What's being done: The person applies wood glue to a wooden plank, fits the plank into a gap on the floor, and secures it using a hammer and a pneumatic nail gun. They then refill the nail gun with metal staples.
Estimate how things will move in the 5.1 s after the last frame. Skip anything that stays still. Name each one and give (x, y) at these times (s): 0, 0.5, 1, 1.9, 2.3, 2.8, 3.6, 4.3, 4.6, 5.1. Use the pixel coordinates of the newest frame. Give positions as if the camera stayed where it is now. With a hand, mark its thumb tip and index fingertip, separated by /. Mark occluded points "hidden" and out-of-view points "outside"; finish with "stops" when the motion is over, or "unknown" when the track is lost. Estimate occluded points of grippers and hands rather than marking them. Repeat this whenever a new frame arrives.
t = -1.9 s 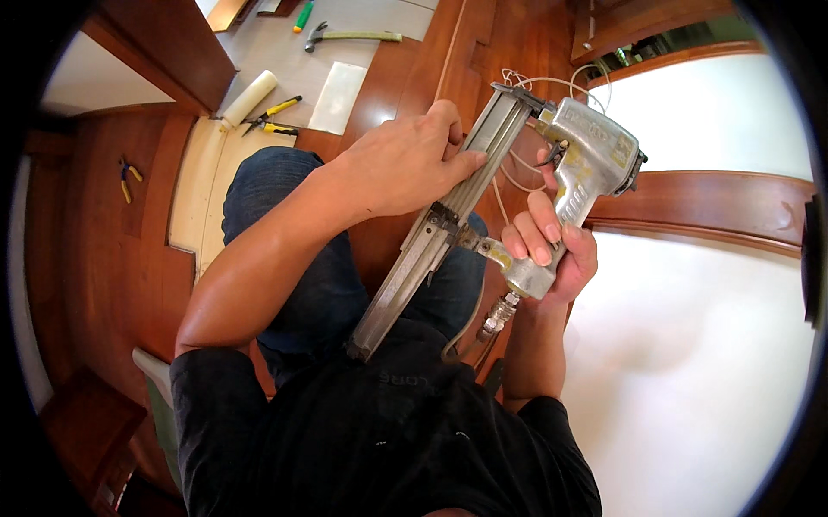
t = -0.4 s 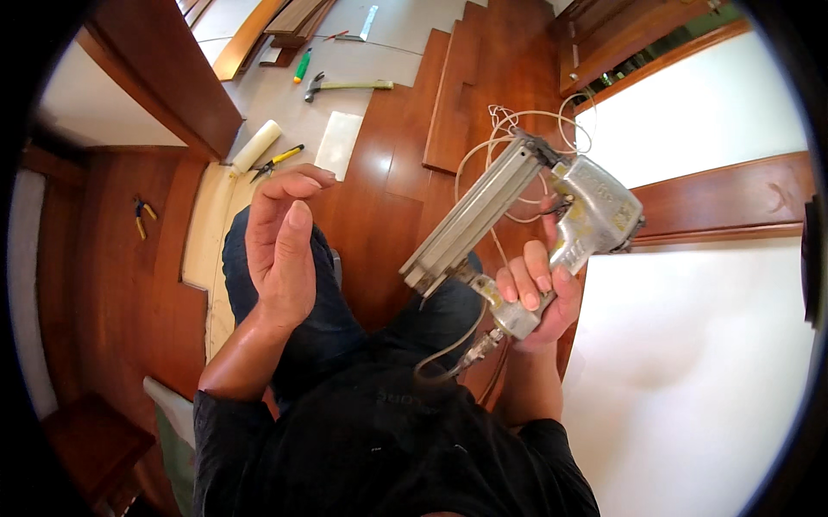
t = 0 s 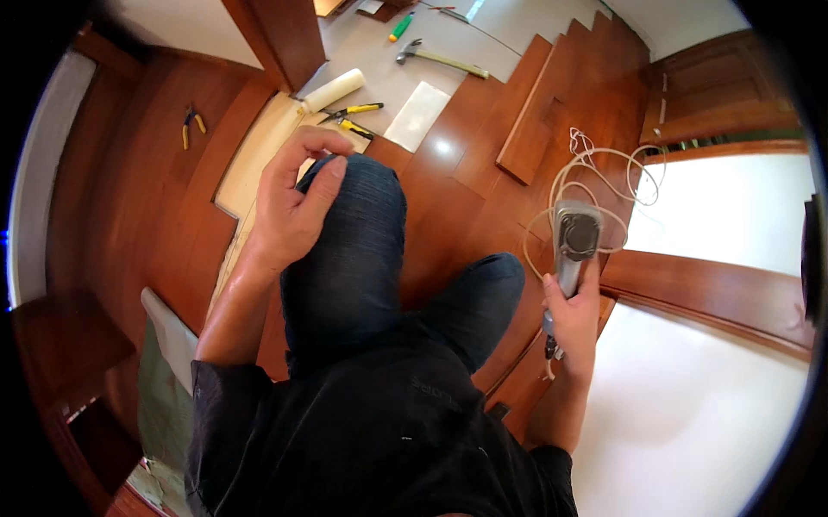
silver pneumatic nail gun: (573, 252) (515, 273) (508, 264) (518, 244) (560, 220) (557, 222) (550, 220) stops
claw hammer with yellow-green handle: (440, 58) (440, 58) (440, 58) (448, 58) (446, 119) (451, 171) stops
cream glue squeeze bottle: (333, 90) (333, 90) (333, 90) (333, 90) (333, 90) (333, 90) (360, 105) (423, 172) (417, 174) (408, 178)
notched reddish wooden plank: (543, 110) (543, 110) (543, 110) (543, 110) (543, 110) (543, 110) (543, 110) (564, 133) (465, 189) (363, 159)
left hand: (337, 162)/(343, 146) (341, 198)/(341, 194) (404, 85)/(407, 79) (418, 62)/(420, 60) (413, 132)/(415, 129) (435, 181)/(433, 175) (345, 126)/(340, 104) (429, 173)/(417, 142) (420, 125)/(439, 137) (277, 189)/(295, 179)
right hand: (552, 277)/(575, 244) (504, 294)/(530, 271) (494, 284)/(519, 263) (503, 256)/(533, 244) (547, 229)/(570, 231) (544, 221)/(570, 223) (514, 138)/(553, 152) (561, 241)/(571, 229) (526, 369)/(553, 317) (504, 139)/(535, 123)

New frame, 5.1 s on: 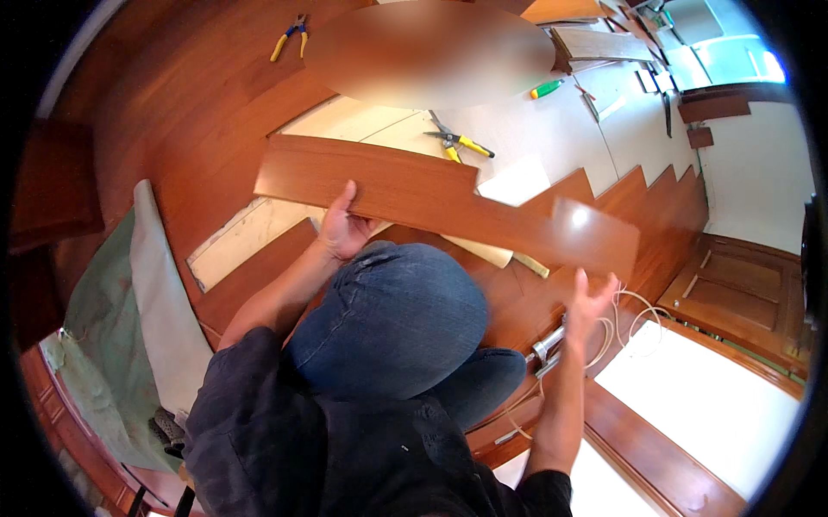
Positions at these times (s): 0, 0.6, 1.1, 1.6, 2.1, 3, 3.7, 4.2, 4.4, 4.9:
notched reddish wooden plank: (446, 200) (421, 144) (406, 141) (400, 139) (397, 141) (414, 129) (436, 111) stops
green utility knife: (546, 89) (546, 89) (546, 89) (546, 89) (546, 89) (546, 89) (547, 89) (556, 110) stops
left hand: (350, 181)/(371, 180) (312, 188)/(321, 188) (313, 196)/(330, 205) (310, 198)/(334, 208) (307, 201)/(333, 212) (293, 207)/(315, 217) (383, 157)/(388, 111) (379, 159)/(384, 112) stops
right hand: (582, 273)/(609, 270) (513, 124)/(501, 122) (498, 106)/(487, 105) (489, 99)/(478, 99) (487, 98)/(476, 97) (466, 101)/(472, 131) (539, 99)/(547, 84) (549, 113)/(558, 108) (548, 112)/(557, 108) (541, 107)/(553, 104)

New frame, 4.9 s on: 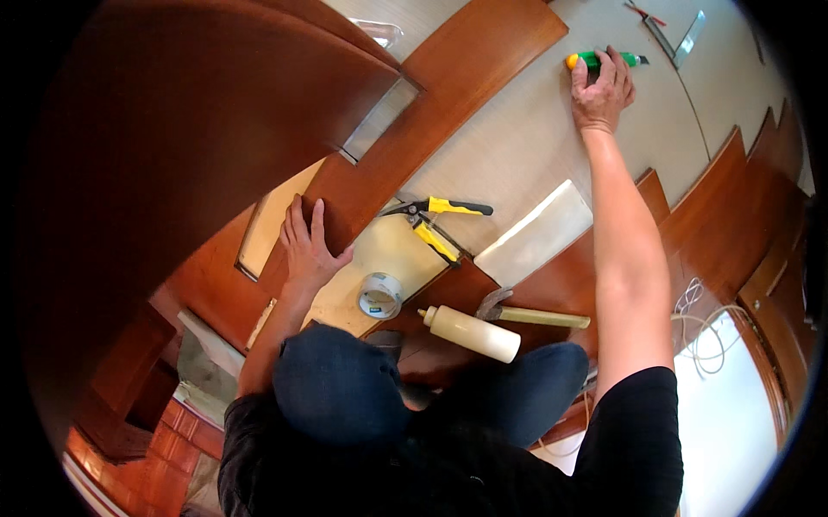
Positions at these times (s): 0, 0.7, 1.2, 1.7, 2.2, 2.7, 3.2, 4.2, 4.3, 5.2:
notched reddish wooden plank: (395, 153) (392, 146) (396, 144) (384, 148) (375, 163) (354, 164) (362, 160) (324, 178) stops
yellow-and-black tin snips: (432, 217) (434, 207) (508, 199) stops
left hand: (348, 247)/(320, 199) (352, 239)/(321, 196) (347, 239)/(319, 195) (349, 234)/(318, 195) (347, 250)/(320, 219) (339, 241)/(311, 210) (336, 240)/(309, 209) (326, 234)/(298, 204) stops
right hand: (576, 60)/(596, 49) (454, 223)/(452, 185) (477, 115)/(481, 85) (443, 42)/(441, 32) (442, 60)/(445, 42) (478, 58)/(472, 40) (466, 40)/(462, 26) (344, 171)/(333, 174) (343, 172)/(332, 174) (330, 177)/(322, 178)

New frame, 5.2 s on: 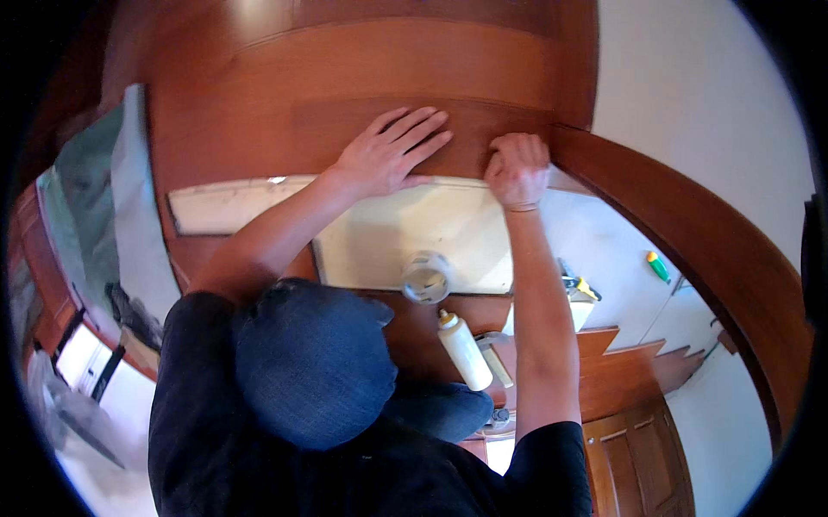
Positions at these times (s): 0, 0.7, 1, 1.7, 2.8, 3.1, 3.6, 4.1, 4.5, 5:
claw hammer with yellow-green handle: (494, 359) (494, 359) (494, 359) (533, 297) (511, 259) (509, 229) (501, 242) (413, 240) (403, 217) (403, 219)
notched reddish wooden plank: (472, 140) (515, 138) (512, 131) (510, 143) (496, 123) stops
left hand: (430, 179)/(449, 132) (430, 160)/(450, 119) (425, 157)/(442, 119) (440, 161)/(454, 100) (332, 184)/(325, 168) (312, 164)/(299, 151) (303, 162)/(290, 149) (311, 163)/(297, 149) stops
right hand: (502, 153)/(499, 147) (501, 358)/(510, 351) (512, 364)/(524, 355) (519, 319)/(534, 305) (500, 284)/(515, 275) (496, 257)/(511, 250) (497, 268)/(507, 262) (424, 252)/(428, 229) (411, 229)/(412, 205) (411, 231)/(410, 206)

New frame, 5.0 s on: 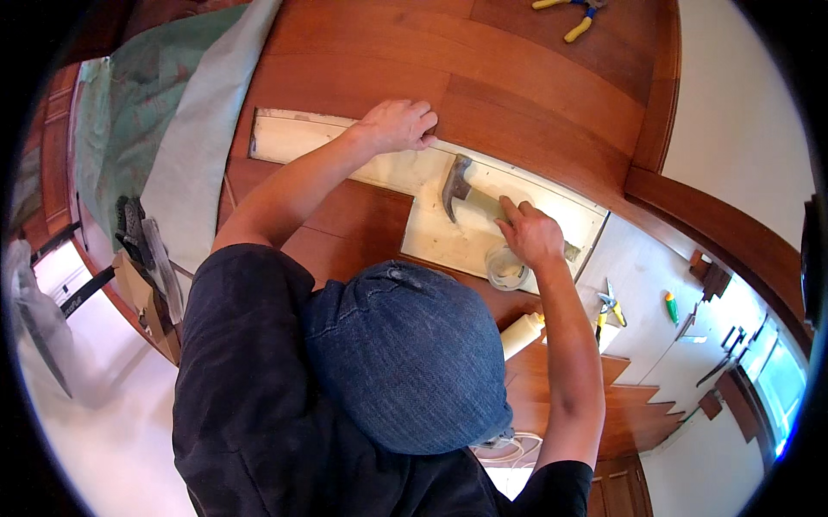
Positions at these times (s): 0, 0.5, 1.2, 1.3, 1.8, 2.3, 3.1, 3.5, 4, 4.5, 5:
silver pneumatic nail gun: (502, 440) (502, 440) (502, 440) (502, 440) (502, 440) (502, 440) (489, 433) (493, 423) (482, 483) (497, 495) (500, 502)
claw hammer with yellow-green handle: (499, 209) (500, 207) (499, 199) (494, 208) (557, 232) (578, 235) stops
left hand: (429, 138)/(421, 123) (420, 125)/(413, 119) (427, 81)/(426, 76) (427, 83)/(427, 77) (415, 93)/(417, 87) (440, 75)/(440, 70) (447, 141)/(459, 131) (396, 250)/(472, 190) (401, 486)/(446, 496) (388, 484)/(414, 488) (534, 461)/(531, 451)
right hand: (500, 223)/(504, 201) (501, 219)/(505, 197) (502, 214)/(504, 191) (503, 215)/(504, 192) (559, 252)/(569, 233) (508, 402)/(519, 401) (473, 425)/(475, 431) (476, 419)/(478, 424) (458, 508)/(472, 494) (475, 507)/(488, 495) outside/(484, 512)

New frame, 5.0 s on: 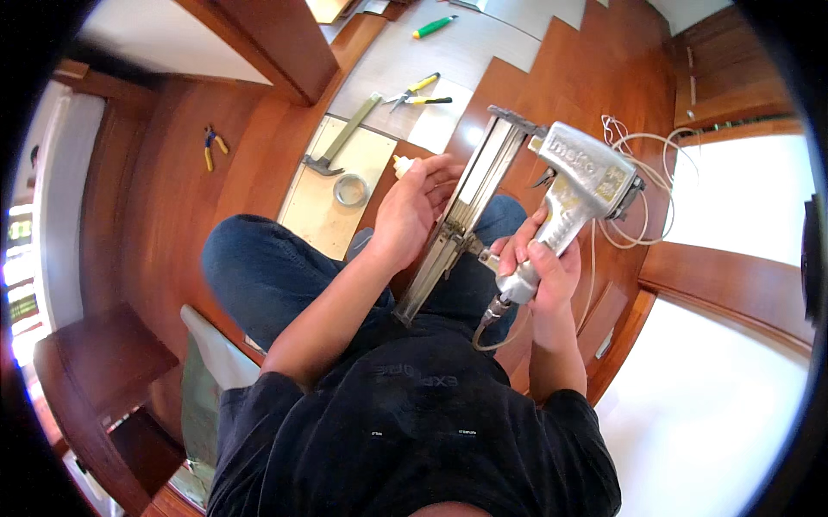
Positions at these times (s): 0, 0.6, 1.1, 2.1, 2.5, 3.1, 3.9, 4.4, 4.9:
silver pneumatic nail gun: (543, 194) (511, 190) (477, 180) (514, 197) (525, 201) (582, 266) (564, 221) (488, 170) (480, 168)
short strips of metal staples: hidden hidden hidden (432, 194) (426, 196) (445, 164) (466, 178) (484, 191) (484, 191)
left hand: (417, 161)/(450, 163) (410, 150)/(451, 144) (397, 147)/(439, 139) (425, 169)/(436, 166) (421, 172)/(436, 170) (446, 153)/(449, 153) (480, 227)/(471, 235) (412, 191)/(409, 211) (405, 192)/(401, 212)
right hand: (537, 242)/(537, 217) (499, 239)/(499, 212) (461, 220)/(468, 198) (505, 225)/(507, 207) (523, 217)/(521, 203) (581, 278)/(582, 268) (556, 243)/(551, 230) (586, 352)/(588, 357) (581, 370)/(582, 378)

